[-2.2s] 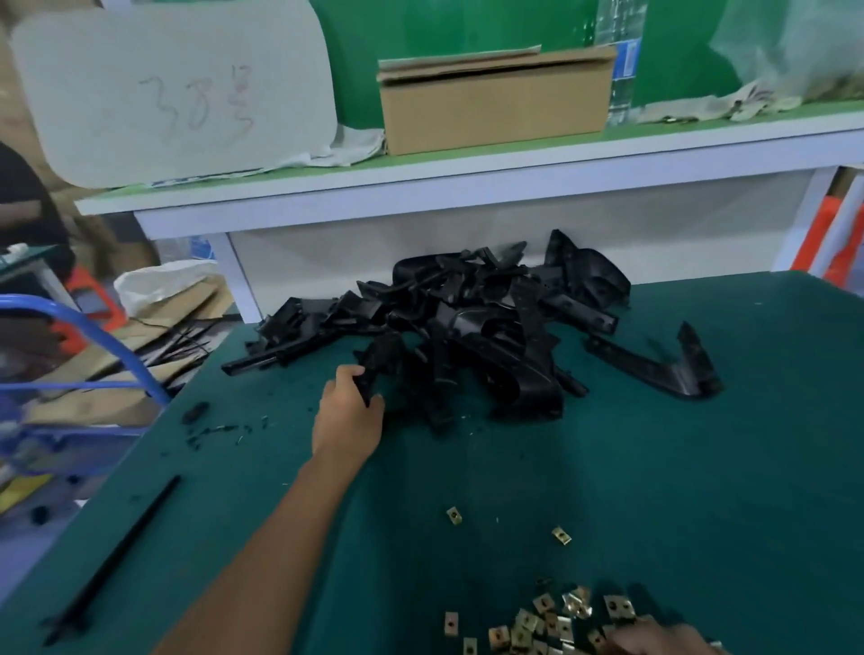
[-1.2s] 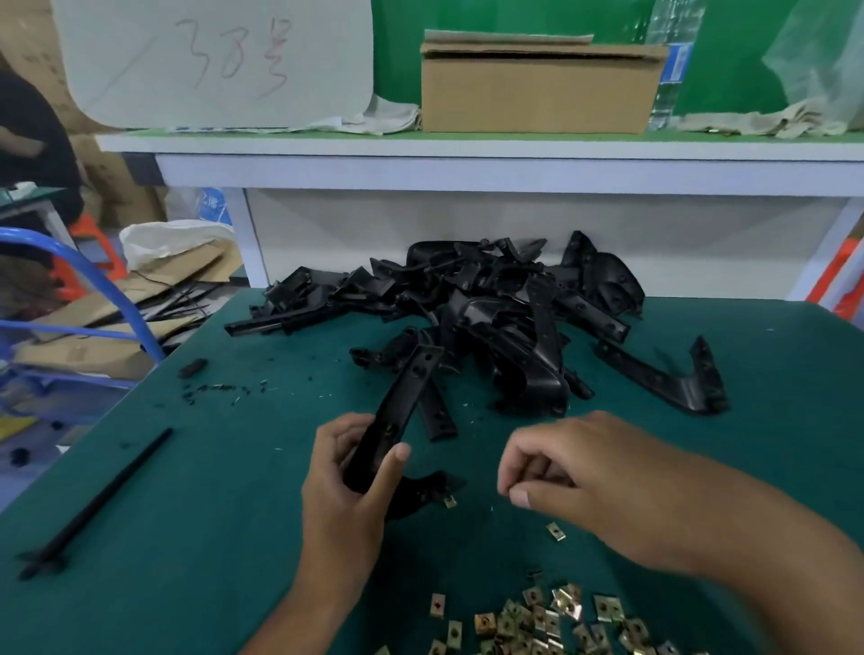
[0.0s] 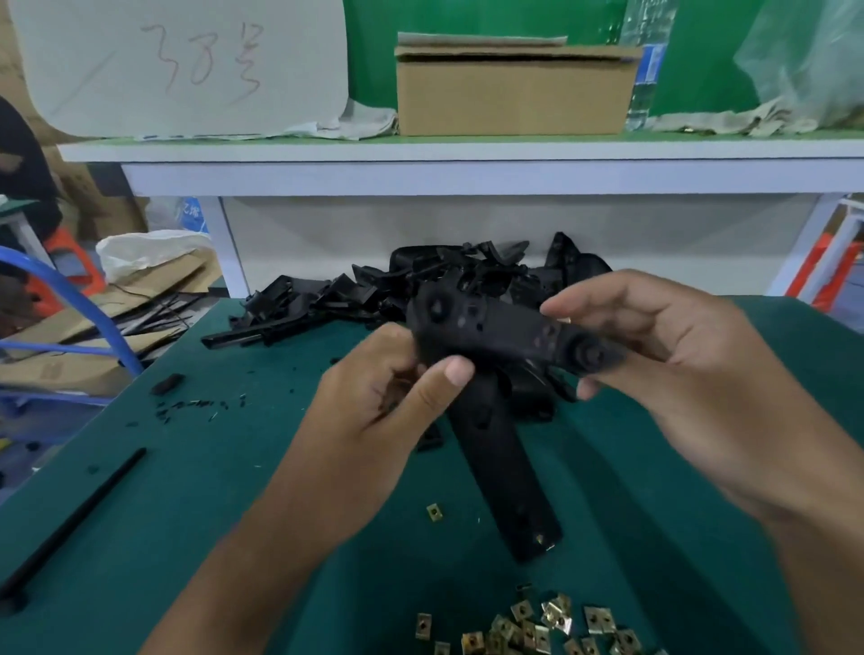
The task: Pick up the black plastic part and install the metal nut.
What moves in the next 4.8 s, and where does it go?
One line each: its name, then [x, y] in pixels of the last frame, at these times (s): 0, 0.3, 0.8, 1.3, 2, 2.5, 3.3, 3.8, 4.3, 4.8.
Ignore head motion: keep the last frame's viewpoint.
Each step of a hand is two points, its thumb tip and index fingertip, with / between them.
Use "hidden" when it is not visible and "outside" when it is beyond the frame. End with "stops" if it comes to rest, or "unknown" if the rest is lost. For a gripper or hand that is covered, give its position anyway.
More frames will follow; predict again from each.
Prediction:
black angled plastic bracket: [475, 392] [442, 511] [425, 538] [424, 541] [420, 535] [386, 514] [394, 522] [397, 527] [396, 518] [392, 517]
brass clip nut: hidden [542, 352] [444, 449] [437, 464] [416, 465] [370, 430] [380, 437] [387, 444] [387, 456] [395, 456]
brass clip nut: hidden hidden hidden hidden hidden hidden [473, 582] [474, 521] [474, 436] [459, 468]
left hand: [462, 365]/[469, 375] [440, 475]/[452, 442] [430, 498]/[446, 483] [430, 500]/[440, 485] [415, 480]/[430, 483] [364, 449]/[395, 465] [374, 463]/[401, 473] [382, 461]/[409, 486] [442, 529]/[425, 497] [439, 517]/[425, 501]
right hand: [579, 359]/[543, 315] [554, 371]/[535, 351] [454, 443]/[441, 431] [446, 452]/[440, 441] [440, 466]/[418, 451] [498, 653]/[479, 590] [472, 581]/[457, 575] [482, 445]/[479, 425] [487, 457]/[468, 425] [464, 471]/[458, 457]

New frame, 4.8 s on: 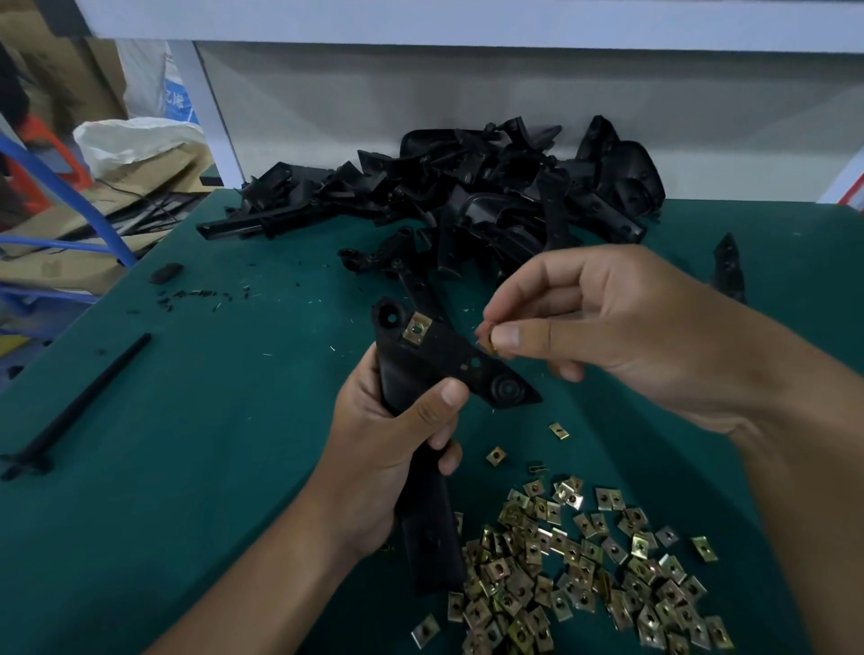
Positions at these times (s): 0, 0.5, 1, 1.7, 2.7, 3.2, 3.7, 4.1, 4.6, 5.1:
black angled plastic bracket: [412, 394] [407, 388] [423, 399] [426, 399] outside outside hidden hidden hidden hidden
black angled plastic bracket: [381, 254] [381, 254] [381, 254] [381, 254] [381, 254] [381, 254] [381, 254] [395, 252] [391, 283] [448, 311]
black angled plastic bracket: [419, 288] [419, 288] [419, 288] [419, 288] [419, 288] [419, 288] [419, 288] [419, 288] [416, 338] hidden
brass clip nut: [417, 328] [408, 325] [432, 338] [437, 335] hidden hidden hidden hidden hidden hidden
brass clip nut: [490, 340] [475, 340] [492, 368] [488, 377] hidden hidden hidden hidden hidden hidden
brass clip nut: hidden hidden hidden hidden hidden hidden hidden hidden [613, 421] [564, 192]
right hand: [497, 342]/[488, 330] [482, 340]/[476, 332] [488, 365]/[487, 345] [499, 366]/[481, 326] unknown

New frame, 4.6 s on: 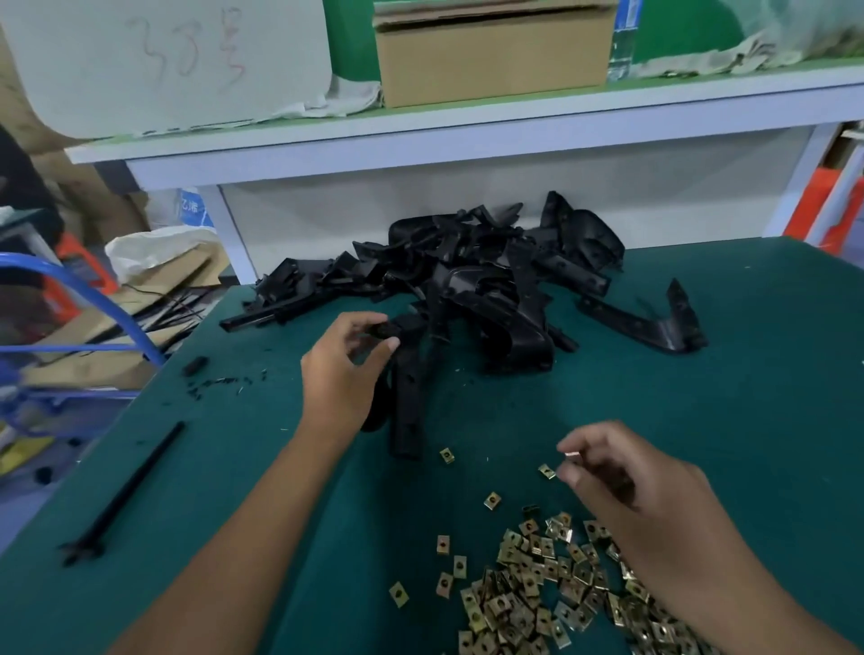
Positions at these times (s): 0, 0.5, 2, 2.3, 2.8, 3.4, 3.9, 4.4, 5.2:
black angled plastic bracket: [385, 358] [419, 380] [431, 430] [438, 435] [438, 449] [438, 452] [435, 461] [432, 450] [411, 422]
black angled plastic bracket: [406, 402] hidden [331, 419] stops
brass clip nut: [572, 455] [499, 284] [443, 370] [444, 383] [447, 390] [442, 398] [451, 412] [442, 410] [396, 399]
left hand: [392, 339]/[383, 323] [392, 366]/[379, 338] [451, 423]/[429, 387] [451, 426]/[430, 390] [454, 436]/[431, 399] [454, 433]/[434, 395] [452, 440]/[441, 401] [446, 423]/[430, 394] [402, 416]/[379, 397]
right hand: [556, 470]/[555, 463] [489, 289]/[483, 281] [455, 379]/[444, 345] [450, 386]/[433, 357] [447, 394]/[440, 367] [443, 396]/[437, 381] [450, 415]/[438, 369] [442, 408]/[442, 379] [489, 509]/[486, 485]

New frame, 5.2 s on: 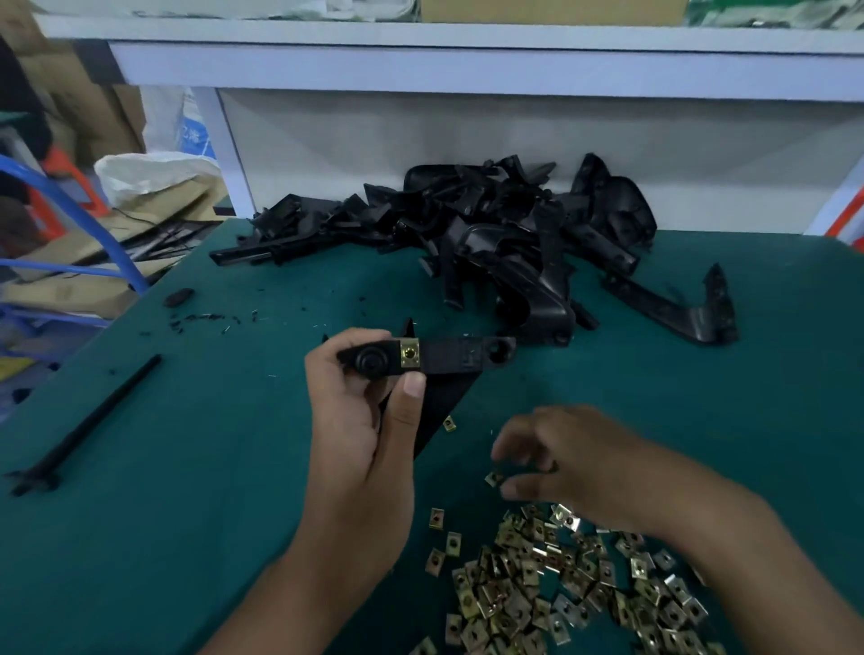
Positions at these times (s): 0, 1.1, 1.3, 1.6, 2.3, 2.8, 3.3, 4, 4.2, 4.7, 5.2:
black angled plastic bracket: [439, 378] [435, 394] [433, 395] [429, 395] [430, 401] [437, 406] [433, 402] [422, 386] [417, 385] [411, 376] [435, 385]
brass clip nut: [409, 352] [404, 370] [406, 372] [403, 372] [411, 376] [424, 382] [417, 379] [396, 368] [389, 366] [378, 360] [407, 365]
brass clip nut: [494, 478] [510, 311] [510, 307] [489, 334] [468, 360] [492, 374] [474, 376] [459, 366] [453, 360] [445, 350] [476, 366]
left hand: [414, 374]/[390, 347] [451, 400]/[406, 325] [451, 400]/[406, 327] [449, 398]/[401, 326] [457, 407]/[410, 334] [466, 412]/[422, 339] [464, 407]/[421, 334] [453, 385]/[400, 335] [445, 386]/[394, 335] [437, 375]/[381, 325] [459, 388]/[414, 328]
right hand: [493, 487]/[491, 461] [514, 326]/[490, 312] [503, 324]/[493, 310] [487, 344]/[475, 331] [463, 359]/[464, 343] [481, 372]/[471, 359] [467, 374]/[464, 372] [442, 392]/[427, 351] [439, 391]/[419, 347] [450, 402]/[431, 355] [475, 398]/[454, 385]

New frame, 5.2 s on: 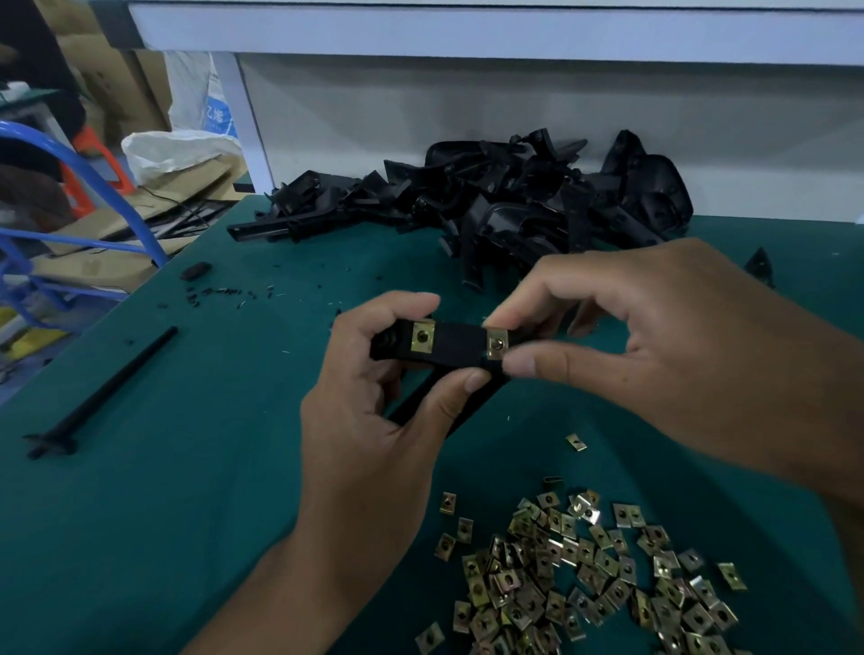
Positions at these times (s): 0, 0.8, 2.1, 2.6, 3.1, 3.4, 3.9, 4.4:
brass clip nut: [497, 343] [483, 336] [511, 340] [532, 312] [553, 284] [566, 267] [519, 333] [493, 355]
right hand: [496, 373]/[473, 359] [489, 343]/[457, 345] [617, 406]/[552, 337] unknown

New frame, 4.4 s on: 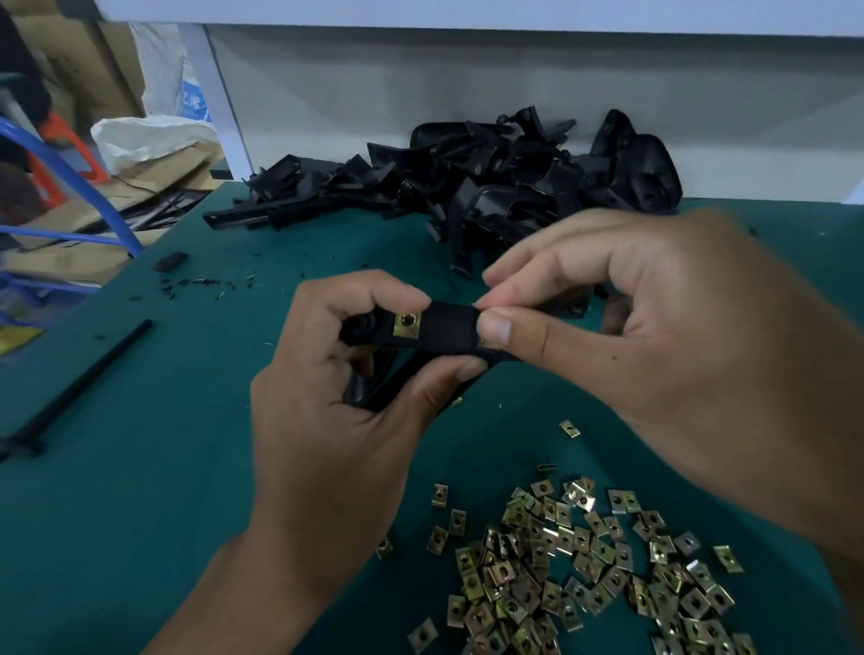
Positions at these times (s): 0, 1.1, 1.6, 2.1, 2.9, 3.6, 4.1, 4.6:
black angled plastic bracket: hidden [356, 391] [356, 391] [356, 391] [329, 318] [340, 322] [430, 375] [425, 489]
brass clip nut: hidden hidden hidden hidden hidden [451, 329] [482, 329] [517, 330]

